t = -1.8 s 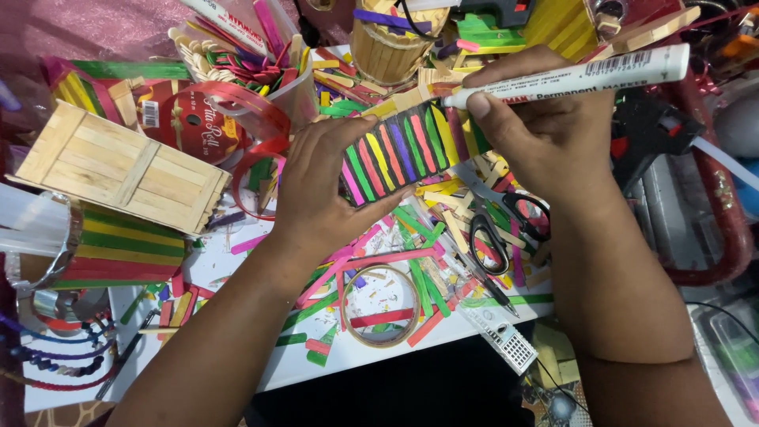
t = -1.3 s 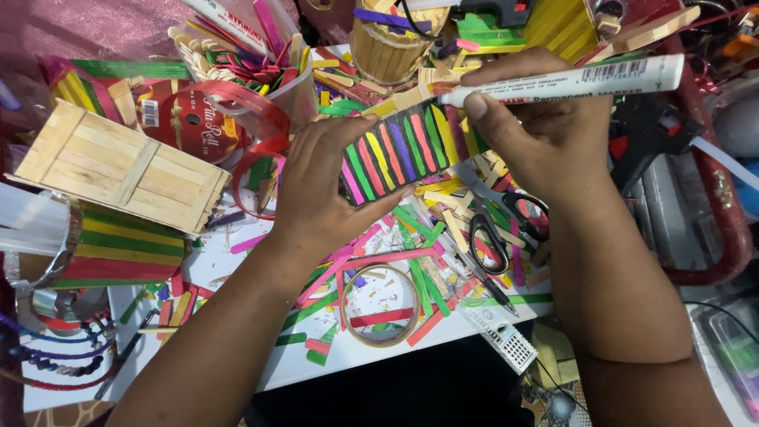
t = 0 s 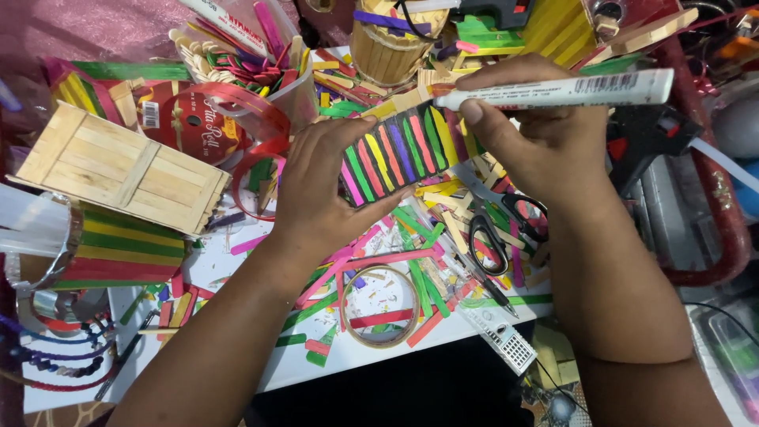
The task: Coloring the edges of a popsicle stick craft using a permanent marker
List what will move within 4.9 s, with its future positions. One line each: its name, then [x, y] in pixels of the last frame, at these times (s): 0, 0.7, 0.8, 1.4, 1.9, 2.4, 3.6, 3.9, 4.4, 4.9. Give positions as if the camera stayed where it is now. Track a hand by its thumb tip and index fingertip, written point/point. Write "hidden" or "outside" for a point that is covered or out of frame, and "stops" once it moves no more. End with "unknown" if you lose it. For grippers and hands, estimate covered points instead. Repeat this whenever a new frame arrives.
white permanent marker: [554, 93] [567, 83] [565, 84] [570, 82] [570, 84] [567, 85] [598, 74] [594, 69] [551, 112] [593, 83]
left hand: [406, 191]/[370, 123] [407, 192]/[371, 123] [407, 193]/[371, 124] [406, 193]/[374, 124] [406, 192]/[372, 124] [406, 192]/[373, 123] [408, 194]/[371, 121] [415, 201]/[387, 136] [429, 193]/[407, 153] [370, 157]/[385, 152]
right hand: [469, 103]/[470, 85] [478, 93]/[477, 83] [476, 97]/[473, 87] [475, 99]/[474, 96] [476, 101]/[474, 99] [472, 109]/[469, 110] [494, 103]/[487, 98] [504, 98]/[489, 95] [454, 154]/[455, 129] [504, 108]/[489, 91]

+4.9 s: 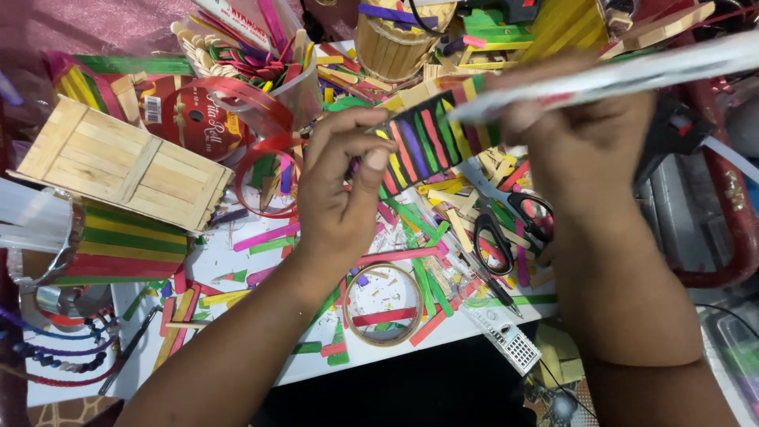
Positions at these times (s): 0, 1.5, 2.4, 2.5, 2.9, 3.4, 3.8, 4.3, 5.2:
white permanent marker: [607, 79] [570, 81] [565, 82] [566, 81] [570, 80] [569, 83] [569, 85] [572, 84] [565, 91]
left hand: [375, 154]/[390, 149] [417, 189]/[385, 118] [417, 188]/[384, 117] [415, 188]/[384, 119] [418, 187]/[384, 118] stops
right hand: [514, 104]/[498, 87] [478, 97]/[476, 86] [477, 98]/[474, 81] [477, 99]/[475, 85] [473, 104]/[474, 98] [469, 108]/[472, 103] [471, 111]/[474, 114] [479, 107]/[475, 112] [477, 122]/[475, 130]

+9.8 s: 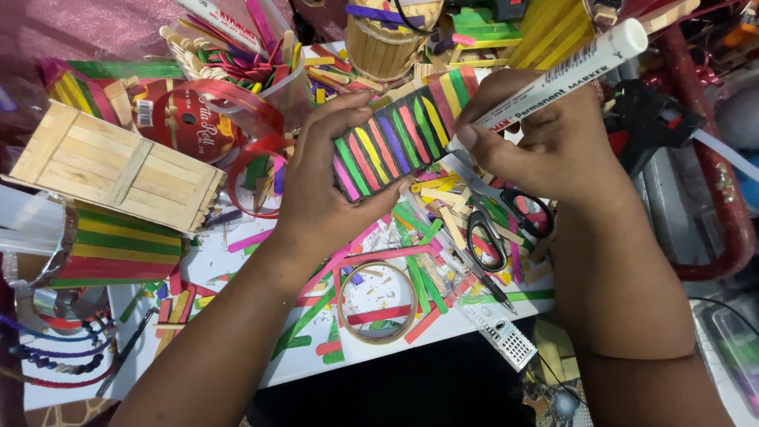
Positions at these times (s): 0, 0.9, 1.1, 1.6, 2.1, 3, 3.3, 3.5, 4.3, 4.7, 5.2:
white permanent marker: [547, 91] [550, 85] [555, 81] [560, 74] [559, 75] [545, 89] [548, 87] [528, 101] [549, 105] [514, 123] [510, 105]
colorful striped popsicle stick box: [406, 133] [407, 133] [407, 133] [407, 135] [407, 138] [408, 140] [417, 145] [412, 143] [410, 132] [406, 148] [411, 138]
left hand: [404, 182]/[365, 116] [403, 182]/[366, 115] [404, 182]/[365, 116] [405, 183]/[366, 117] [404, 185]/[369, 120] [406, 186]/[372, 121] [414, 198]/[380, 125] [411, 195]/[377, 125] [399, 184]/[336, 91] [429, 190]/[396, 117] [422, 188]/[425, 94]
right hand: [462, 124]/[461, 128] [467, 117]/[473, 125] [467, 112]/[473, 117] [465, 101]/[468, 109] [467, 91]/[469, 92] [456, 98]/[455, 79] [485, 66]/[475, 39] [471, 90]/[462, 60] [488, 86]/[482, 61] [455, 105]/[445, 86] [455, 88]/[445, 69]

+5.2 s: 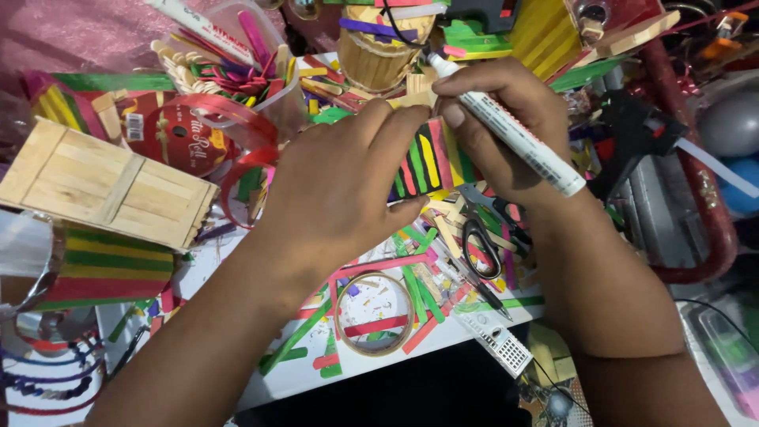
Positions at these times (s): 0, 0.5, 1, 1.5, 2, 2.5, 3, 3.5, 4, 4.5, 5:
white permanent marker: [505, 125] [557, 128] [554, 126] [568, 82] [559, 118] [550, 114] [544, 111] [538, 113] stops
colorful striped popsicle stick box: [409, 154] [411, 153] [402, 161] [399, 169] [391, 174] stops
left hand: [420, 201]/[422, 112] [430, 195]/[397, 118] [416, 201]/[413, 119] [418, 166]/[425, 160] [389, 139]/[415, 136] [391, 136]/[413, 123] [394, 131]/[419, 132] stops
right hand: [452, 108]/[442, 90] [495, 121]/[485, 82] [464, 124]/[465, 109] [486, 98]/[485, 96] [466, 132]/[474, 116] [467, 127]/[465, 118] [464, 117]/[458, 105] [459, 118]/[454, 103] [457, 119]/[452, 108] [456, 118]/[454, 105] [457, 122]/[452, 112]

